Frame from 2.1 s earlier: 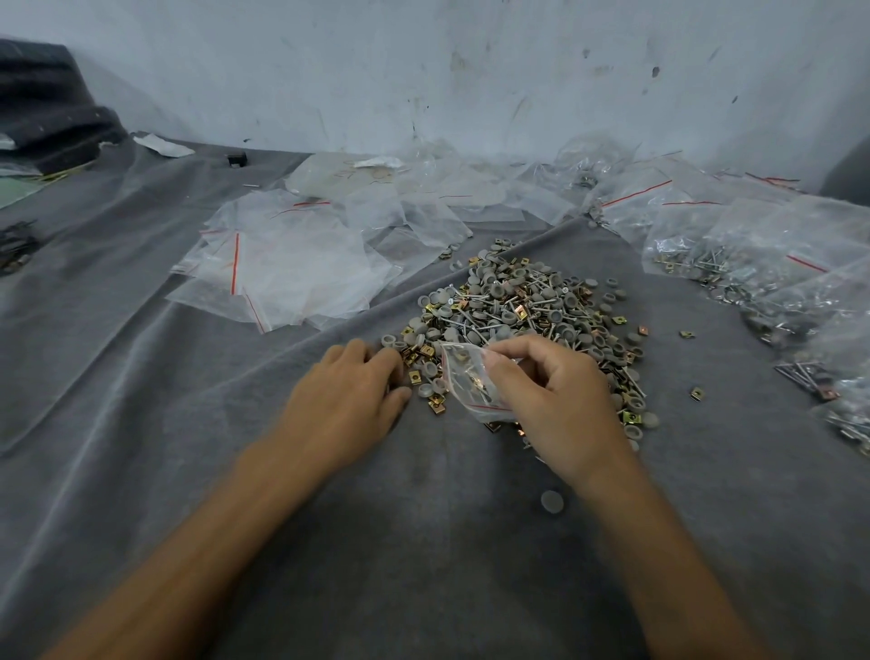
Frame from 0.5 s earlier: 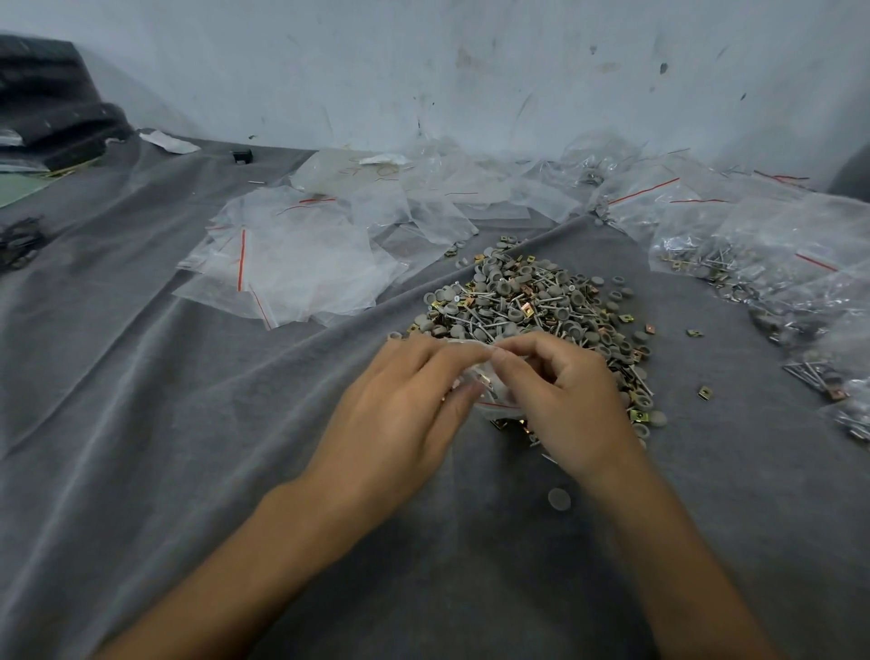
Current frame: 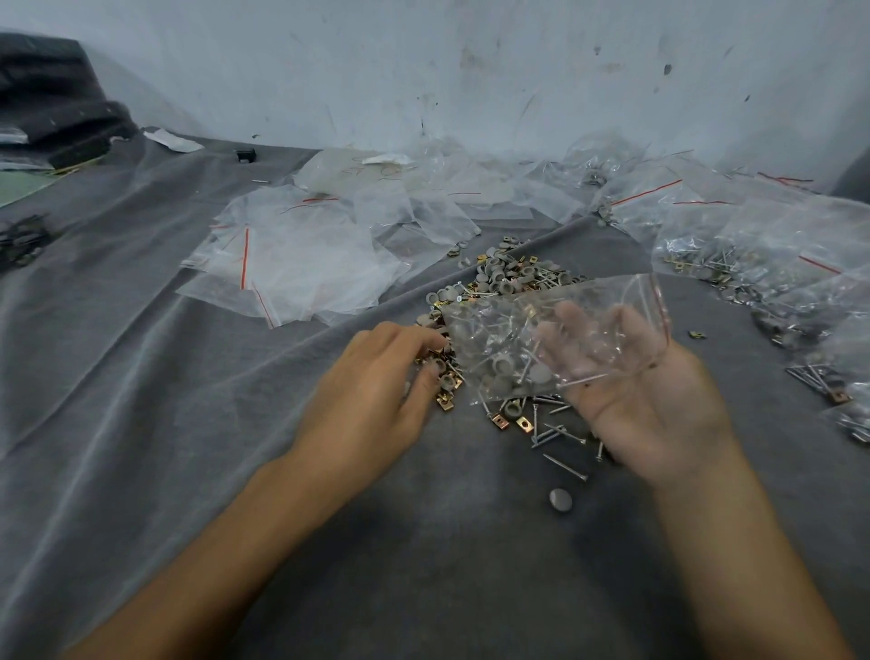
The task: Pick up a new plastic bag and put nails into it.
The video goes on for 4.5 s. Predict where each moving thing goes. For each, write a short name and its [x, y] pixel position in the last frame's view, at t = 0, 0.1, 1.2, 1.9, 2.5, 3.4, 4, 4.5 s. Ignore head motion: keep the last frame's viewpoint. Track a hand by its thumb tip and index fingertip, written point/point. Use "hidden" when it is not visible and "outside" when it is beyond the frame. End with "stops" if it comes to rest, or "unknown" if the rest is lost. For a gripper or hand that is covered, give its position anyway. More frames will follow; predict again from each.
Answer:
clear zip bag with red seal: [557, 335] [563, 337] [537, 350] [492, 375] [480, 380] [532, 356] [530, 357] [513, 364]
left hand: [432, 366]/[441, 344] [430, 374]/[439, 351] [466, 400]/[451, 374] [437, 354]/[450, 351] [456, 369]/[470, 350] [471, 384]/[446, 365] [468, 386]/[458, 381] [446, 351]/[454, 340]
right hand: [619, 302]/[606, 314] [617, 310]/[606, 315] [554, 323]/[543, 331] [500, 358]/[493, 363] [485, 361]/[478, 365] [543, 333]/[534, 332] [542, 336]/[531, 333] [524, 339]/[515, 340]

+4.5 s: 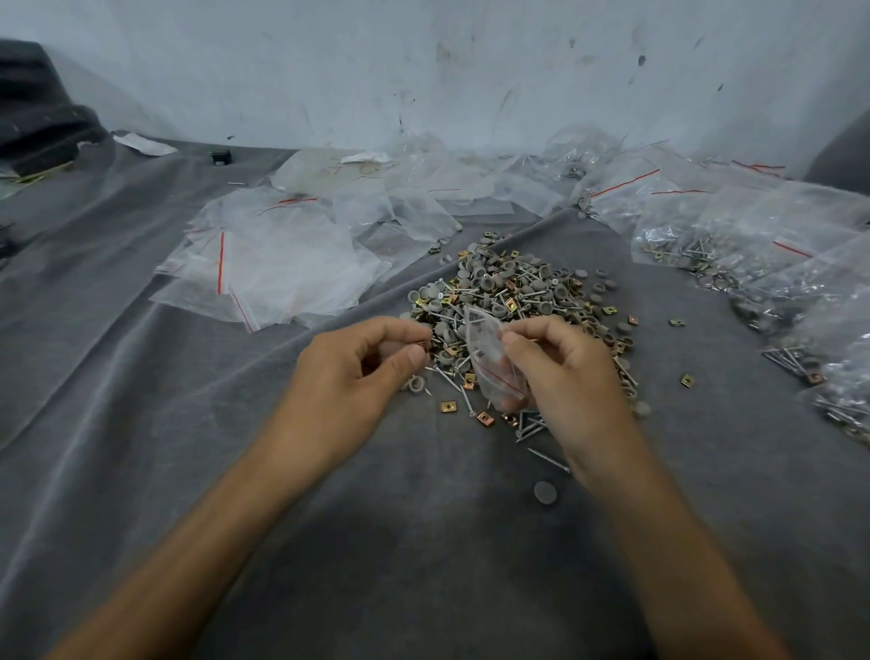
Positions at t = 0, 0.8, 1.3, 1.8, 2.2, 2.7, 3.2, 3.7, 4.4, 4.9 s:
clear zip bag with red seal: [493, 359] [467, 370] [493, 361] [475, 370] [465, 376] [481, 365] [480, 365] [477, 369] [474, 373] [509, 353]
left hand: [425, 349]/[433, 337] [436, 360]/[443, 350] [455, 401]/[455, 397] [417, 340]/[422, 333] [449, 366]/[454, 344] [390, 363]/[400, 359] [394, 365]/[398, 360] [403, 368]/[393, 372] [452, 374]/[448, 364] [435, 364]/[439, 365]
right hand: [504, 334]/[495, 335] [480, 345]/[474, 345] [501, 336]/[493, 337] [485, 348]/[477, 350] [474, 354]/[465, 355] [492, 344]/[482, 341] [491, 347]/[481, 347] [486, 348]/[477, 346] [481, 352]/[473, 351] [519, 331]/[509, 327]

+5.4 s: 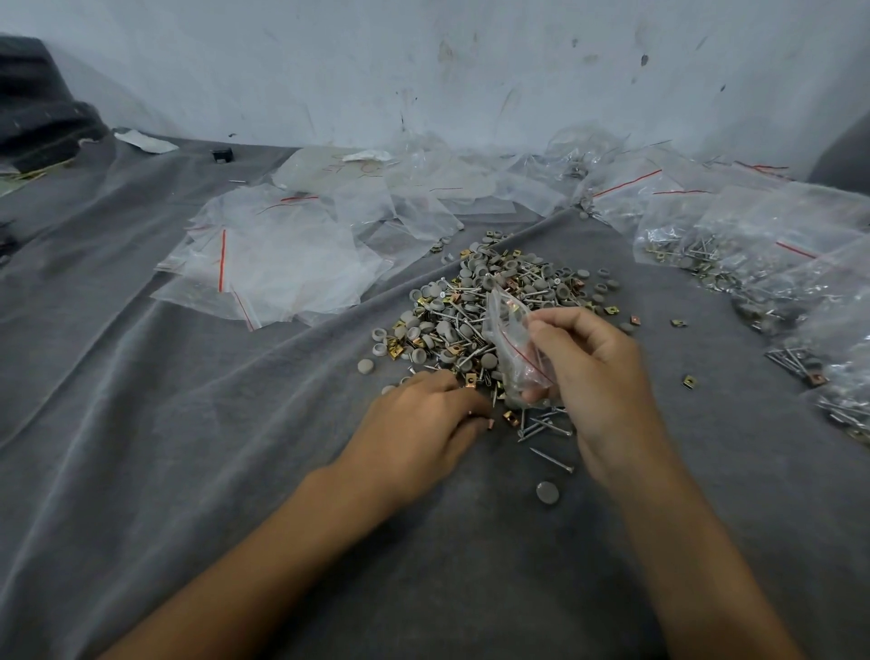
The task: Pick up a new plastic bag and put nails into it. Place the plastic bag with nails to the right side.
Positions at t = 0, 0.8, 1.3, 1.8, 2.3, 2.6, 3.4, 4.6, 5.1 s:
clear zip bag with red seal: [518, 350] [474, 377] [458, 382] [486, 377] [487, 382] [434, 365] [431, 400] [389, 345] [516, 299]
left hand: [489, 414]/[497, 400] [430, 355]/[429, 349] [447, 380]/[451, 371] [438, 368]/[447, 329] [459, 344]/[459, 332] [429, 311]/[426, 309] [448, 344]/[455, 340] [373, 285]/[374, 296] unknown
right hand: [531, 326]/[522, 323] [483, 357]/[477, 358] [470, 366]/[461, 357] [481, 345]/[471, 348] [507, 330]/[490, 348] [558, 289]/[457, 304] [455, 359]/[451, 337] [477, 384]/[477, 348] [491, 329]/[481, 339]

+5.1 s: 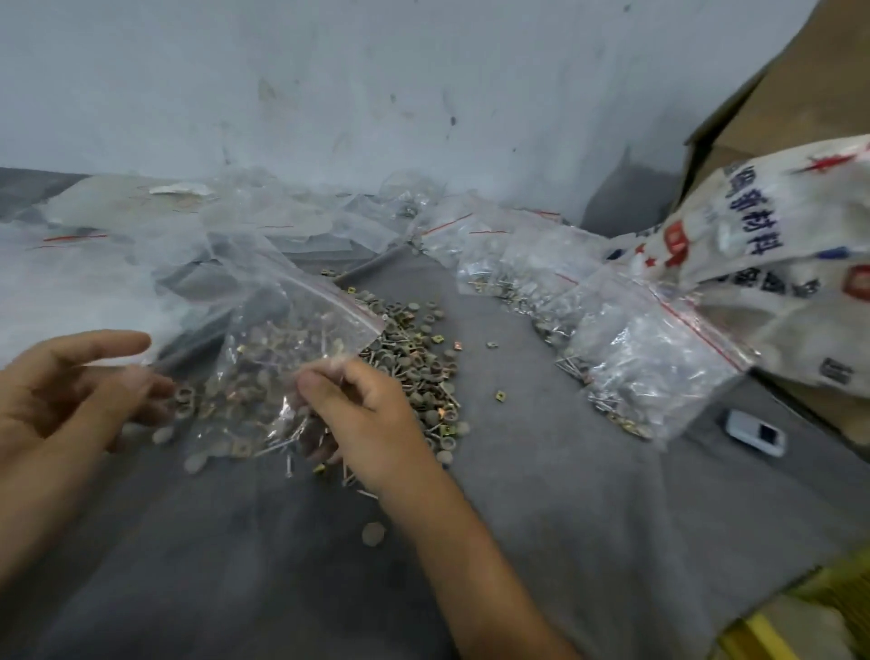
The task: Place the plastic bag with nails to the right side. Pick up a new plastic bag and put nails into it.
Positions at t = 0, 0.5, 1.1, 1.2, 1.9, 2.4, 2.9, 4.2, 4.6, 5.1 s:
clear zip bag with red seal: [279, 357] [584, 331] stops
clear zip bag with red seal: [68, 302] [68, 302] [68, 302] [68, 302] [68, 302] [33, 322] [181, 360] [236, 374] [139, 401] [154, 394]
right hand: [300, 377]/[290, 389] [552, 347]/[548, 348] [460, 354]/[462, 342] [398, 358]/[391, 344] [283, 393]/[263, 387] [262, 399]/[242, 395] [224, 401]/[240, 365] [187, 468]/[190, 412] [219, 433]/[202, 388] [177, 485]/[204, 394]

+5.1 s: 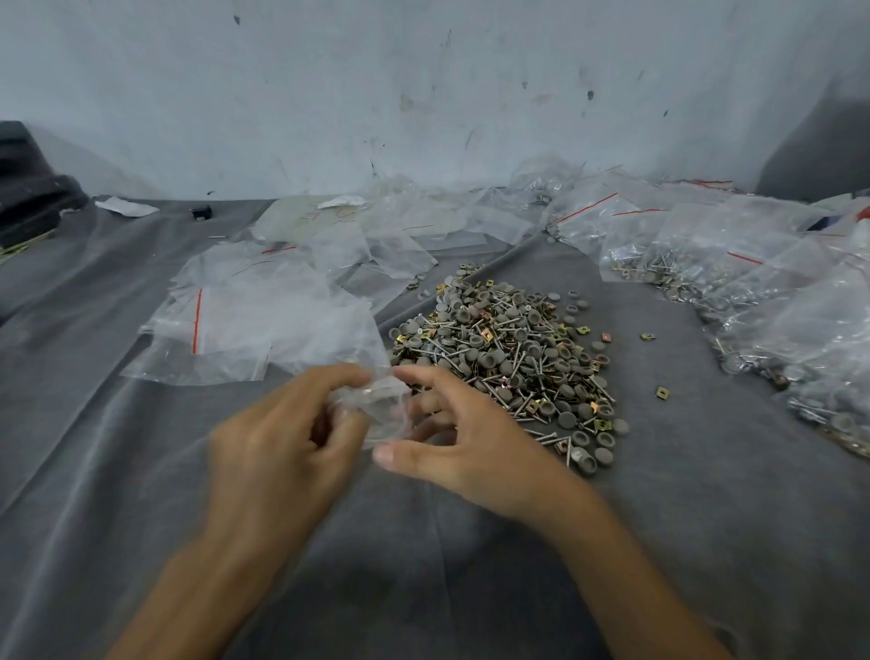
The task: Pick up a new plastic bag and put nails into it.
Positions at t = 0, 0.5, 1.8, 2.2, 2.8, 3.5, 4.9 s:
clear zip bag with red seal: [351, 374] [339, 405] [344, 401] [349, 402] stops
left hand: [341, 405]/[364, 380] [379, 412]/[386, 392] [393, 415]/[403, 413] [397, 417]/[408, 413] [400, 411]/[400, 417] stops
right hand: [375, 450]/[386, 376] [516, 412]/[506, 402] [414, 424]/[382, 423] [390, 430]/[386, 419] [519, 463]/[523, 455] [438, 421]/[442, 418] [454, 430]/[459, 435]

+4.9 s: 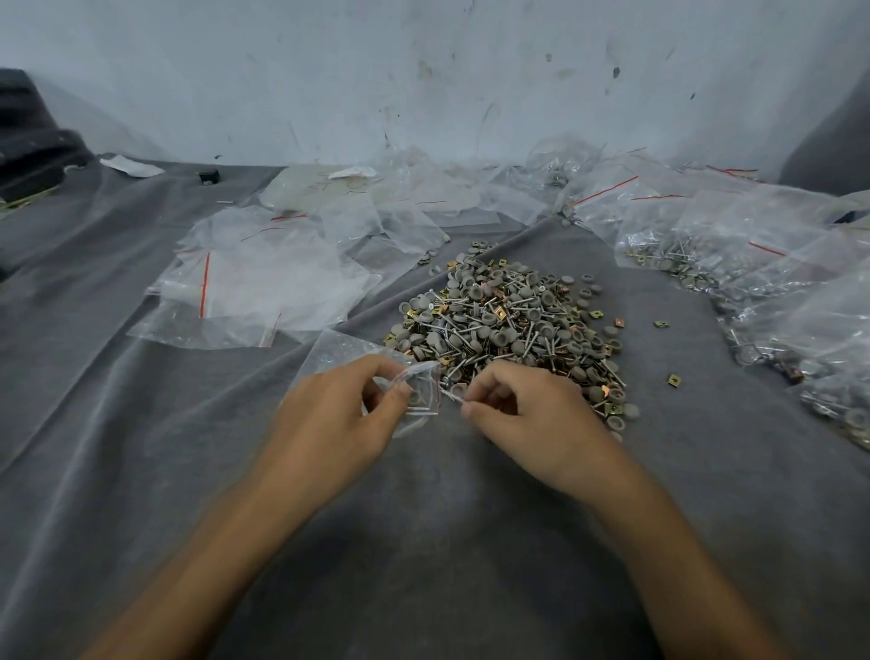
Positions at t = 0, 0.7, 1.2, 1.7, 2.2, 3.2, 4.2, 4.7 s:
right hand: [465, 405]/[470, 410] [513, 408]/[512, 409] [496, 396]/[499, 405] [430, 409]/[435, 415] [522, 383]/[514, 381] [527, 399]/[529, 409] [419, 411]/[435, 406] [504, 389]/[513, 397]

